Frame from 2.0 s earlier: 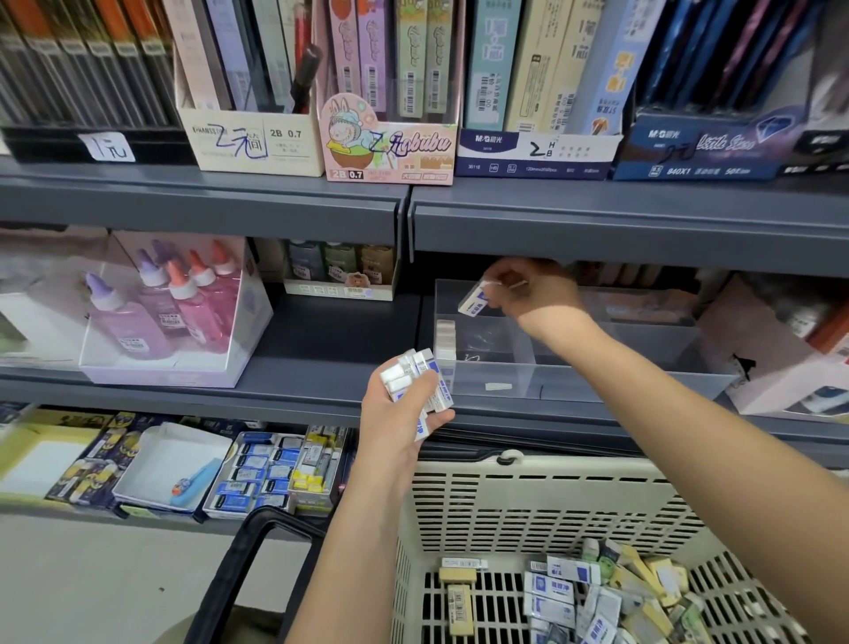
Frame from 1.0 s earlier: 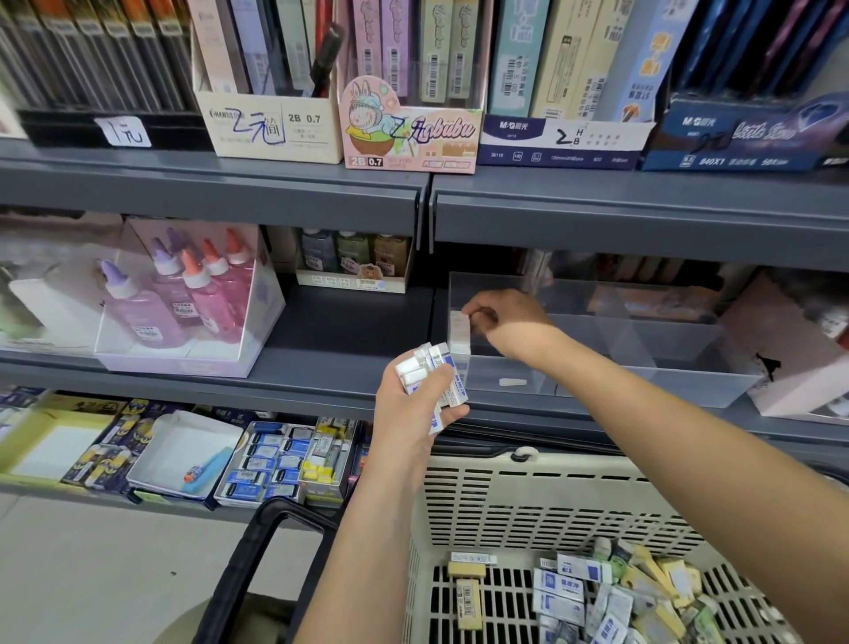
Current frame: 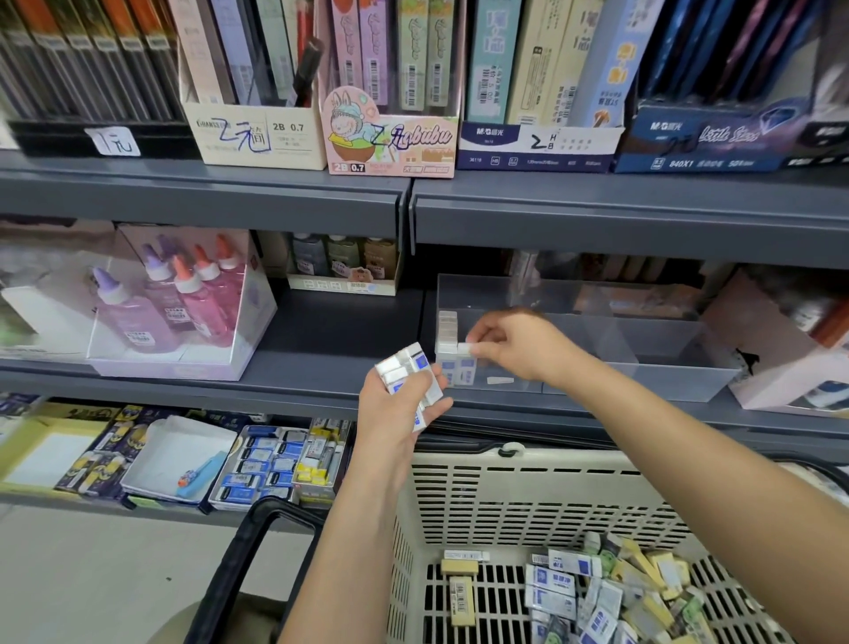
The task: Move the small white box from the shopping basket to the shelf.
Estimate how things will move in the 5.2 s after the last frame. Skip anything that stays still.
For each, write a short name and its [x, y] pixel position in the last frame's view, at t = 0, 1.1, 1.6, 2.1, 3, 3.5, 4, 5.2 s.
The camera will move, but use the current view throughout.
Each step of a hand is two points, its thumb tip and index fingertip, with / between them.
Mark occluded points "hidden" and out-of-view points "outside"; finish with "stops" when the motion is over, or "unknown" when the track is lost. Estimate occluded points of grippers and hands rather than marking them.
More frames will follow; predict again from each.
bunch of small white boxes: [409, 377] [416, 382] [404, 381] [412, 381] [407, 376] [415, 379] [423, 416] hidden
small white and blue box: hidden hidden [419, 374] [447, 386] [478, 325] [466, 338] hidden hidden
small white and blue box: hidden hidden hidden hidden hidden [424, 371] [463, 361] [465, 329]
left hand: [429, 370]/[418, 354] [453, 375]/[439, 366] [421, 368]/[415, 363] [445, 375]/[443, 364] [432, 373]/[422, 367] [429, 374]/[429, 350] [449, 368]/[457, 363] [430, 373]/[426, 346]
right hand: [466, 345]/[467, 345] [475, 335]/[474, 350] [465, 333]/[458, 337] [441, 354]/[441, 360] [485, 312]/[476, 309] [466, 316]/[462, 325] [474, 334]/[462, 333] [477, 318]/[462, 314]

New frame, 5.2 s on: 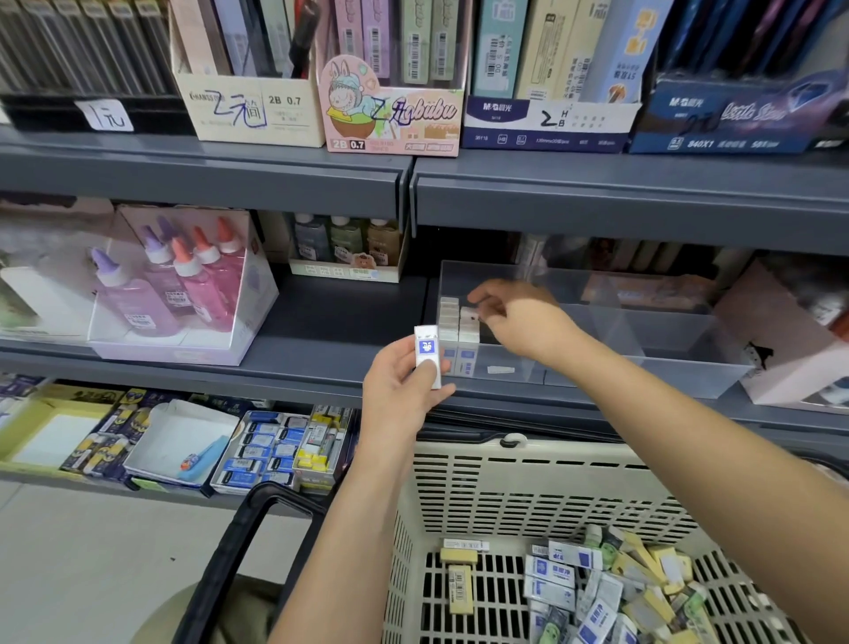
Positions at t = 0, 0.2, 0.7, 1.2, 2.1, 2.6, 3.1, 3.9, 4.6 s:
small white and blue box: [427, 355] [437, 353] [495, 285] [469, 312] hidden hidden hidden hidden hidden
bunch of small white boxes: hidden hidden hidden hidden hidden hidden hidden [507, 582] [536, 617]
left hand: [431, 361]/[428, 334] [439, 359]/[439, 338] [435, 357]/[433, 331] [444, 360]/[439, 332] [548, 566]/[550, 564] [560, 626]/[561, 633] [573, 579]/[569, 577] [525, 536]/[524, 564] [574, 595]/[565, 593]
right hand: [481, 306]/[466, 301] [456, 315]/[447, 321] [514, 266]/[505, 265] [484, 304]/[469, 303] [614, 612]/[578, 590] [604, 618]/[578, 589] [569, 599]/[582, 605] [572, 619]/[563, 589] outside/[597, 625]

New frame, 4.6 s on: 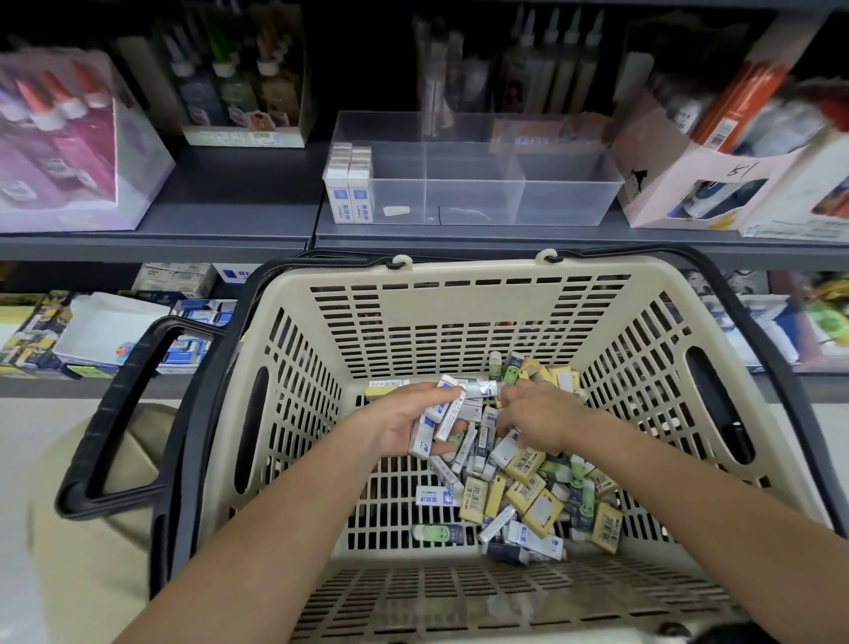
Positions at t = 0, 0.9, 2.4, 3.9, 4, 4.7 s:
bunch of small white boxes: [436, 417] [419, 388] [315, 189] [322, 199] stops
small white and blue box: hidden hidden hidden [356, 188] [359, 180] [368, 165]
left hand: [466, 395]/[462, 398] [446, 374]/[441, 374] [336, 178]/[323, 171] [346, 167]/[352, 170] [338, 166]/[346, 172] [347, 174]/[336, 167]
right hand: [514, 437]/[497, 427] [493, 392]/[481, 380] [386, 103]/[384, 94] [349, 159]/[340, 160] [356, 154]/[354, 150] [370, 138]/[374, 138]

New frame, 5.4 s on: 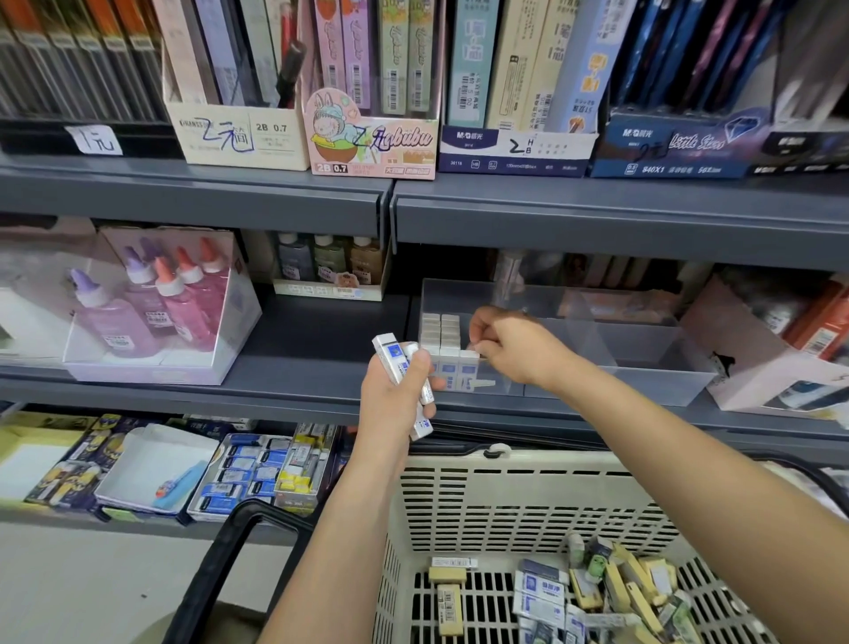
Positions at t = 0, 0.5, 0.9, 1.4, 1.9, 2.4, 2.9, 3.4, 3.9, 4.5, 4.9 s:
bunch of small white boxes: [403, 377] [427, 386] [406, 386] [421, 386] [405, 385] [423, 364] [422, 417] [416, 405] hidden hidden hidden
small white and blue box: hidden [449, 378] [478, 321] [455, 346] [484, 325] [471, 348] hidden hidden hidden hidden hidden
small white and blue box: hidden hidden hidden hidden hidden [424, 359] [448, 354] [462, 337] [470, 344] hidden hidden
small white and blue box: hidden hidden hidden hidden hidden hidden hidden hidden [420, 380] [445, 392] [463, 362]
left hand: [422, 346]/[422, 348] [446, 368]/[455, 362] [427, 351]/[436, 365] [447, 365]/[448, 364] [405, 360]/[423, 347] [437, 361]/[437, 347] [428, 358]/[448, 357] [429, 367]/[431, 347] [425, 357]/[413, 335] [463, 381]/[428, 336] [449, 376]/[453, 359]
right hand: [476, 342]/[474, 341] [452, 347]/[451, 354] [490, 304]/[491, 300] [466, 322]/[457, 323] [494, 302]/[482, 307] [468, 332]/[461, 339] [459, 325]/[450, 327] [476, 309]/[472, 311] [473, 333]/[464, 335] [433, 361]/[432, 363] [463, 337]/[463, 340]

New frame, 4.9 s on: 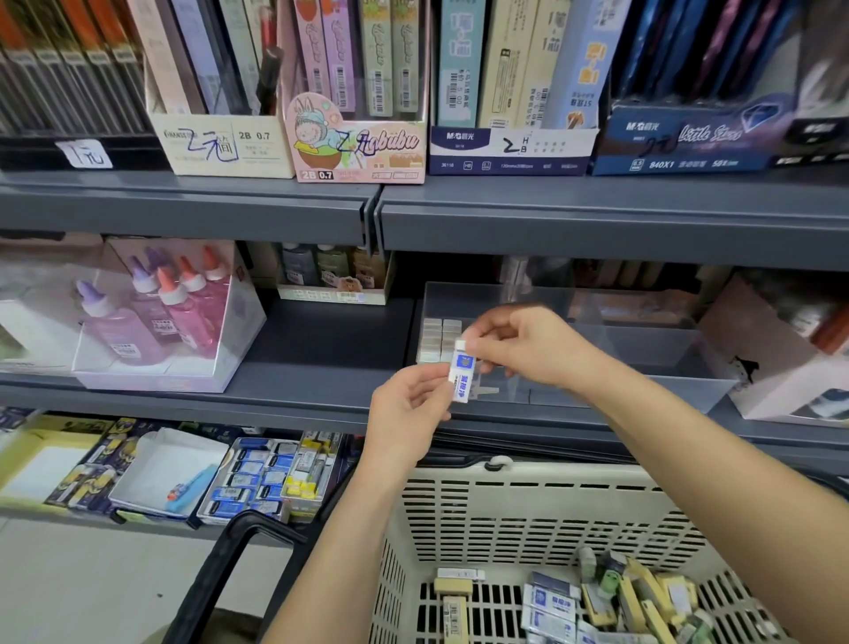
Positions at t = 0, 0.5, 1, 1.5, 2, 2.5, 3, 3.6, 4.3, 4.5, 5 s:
small white and blue box: [462, 370] [474, 333] [473, 340] stops
bunch of small white boxes: hidden hidden hidden hidden hidden [517, 634] [451, 625] outside outside [515, 620] [533, 564]
left hand: [448, 385]/[451, 367] [430, 379]/[420, 348] [438, 389]/[439, 368] [534, 602]/[533, 603] [459, 592]/[458, 568] [486, 640]/outside [463, 596]/[468, 600] [464, 615]/[468, 628] [522, 640]/outside [546, 626]/[541, 615] [556, 553]/[560, 544]
right hand: [462, 344]/[462, 347] [484, 321]/[471, 326] [519, 327]/[499, 327] [576, 623]/[565, 609] [541, 638]/[548, 591] outside/[541, 639] outside/[485, 629] outside outside/[505, 598] [527, 638]/[522, 588] [556, 576]/[548, 531]

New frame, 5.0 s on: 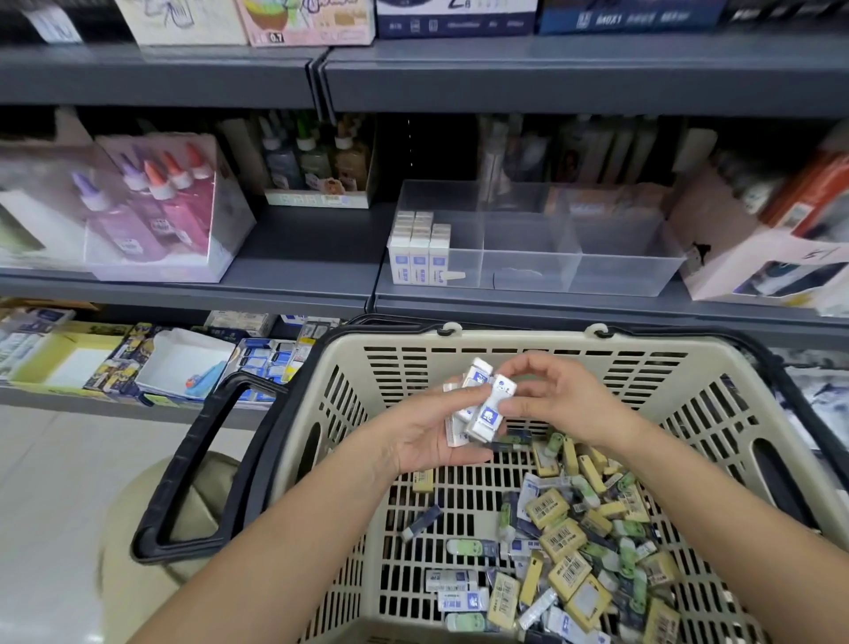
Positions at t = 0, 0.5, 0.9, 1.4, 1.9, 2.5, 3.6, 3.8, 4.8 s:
bunch of small white boxes: [478, 404] [461, 368] [419, 320] [384, 249] [381, 245] [402, 249] [385, 252] [388, 253] [396, 264]
small white and blue box: hidden hidden [494, 302] [464, 193] [443, 227] hidden hidden hidden hidden
small white and blue box: hidden hidden hidden hidden hidden [427, 255] [443, 202] [442, 207] hidden
left hand: [495, 391]/[504, 392] [485, 375]/[489, 357] [447, 316]/[441, 296] [405, 251]/[393, 225] [401, 246]/[387, 224] [427, 242]/[423, 236] [413, 246]/[405, 238] [414, 247]/[407, 239] [413, 235]/[422, 240]
right hand: [496, 412]/[493, 379] [469, 401]/[475, 324] [507, 289]/[500, 282] [475, 189]/[468, 181] [455, 213]/[438, 218] [417, 222]/[418, 225] [448, 188]/[443, 182] [451, 198]/[445, 193] [434, 211]/[420, 204]

